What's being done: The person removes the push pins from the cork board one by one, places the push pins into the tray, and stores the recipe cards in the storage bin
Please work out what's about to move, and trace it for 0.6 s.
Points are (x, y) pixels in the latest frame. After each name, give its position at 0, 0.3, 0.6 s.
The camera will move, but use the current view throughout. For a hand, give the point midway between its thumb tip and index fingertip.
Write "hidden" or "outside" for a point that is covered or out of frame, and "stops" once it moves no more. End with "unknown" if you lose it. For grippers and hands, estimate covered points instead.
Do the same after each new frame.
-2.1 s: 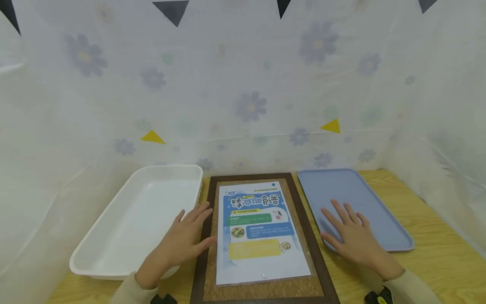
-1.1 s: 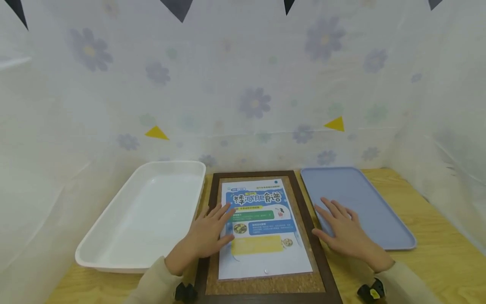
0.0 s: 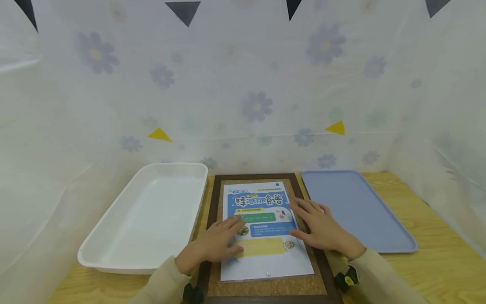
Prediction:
left hand: (247, 235) (249, 239) (250, 248)

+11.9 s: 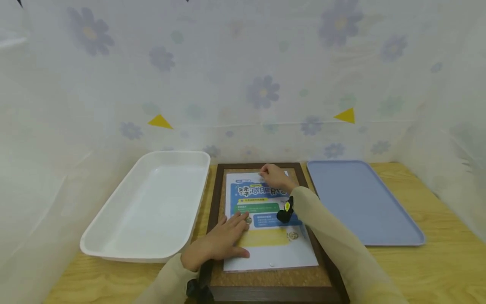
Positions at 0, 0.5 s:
clear push pin: (260, 174) (273, 173)
right hand: (262, 174) (276, 173)

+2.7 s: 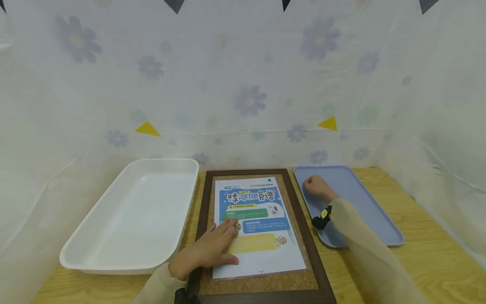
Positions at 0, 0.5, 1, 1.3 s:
right hand: (311, 186) (306, 184) (293, 182) (287, 184)

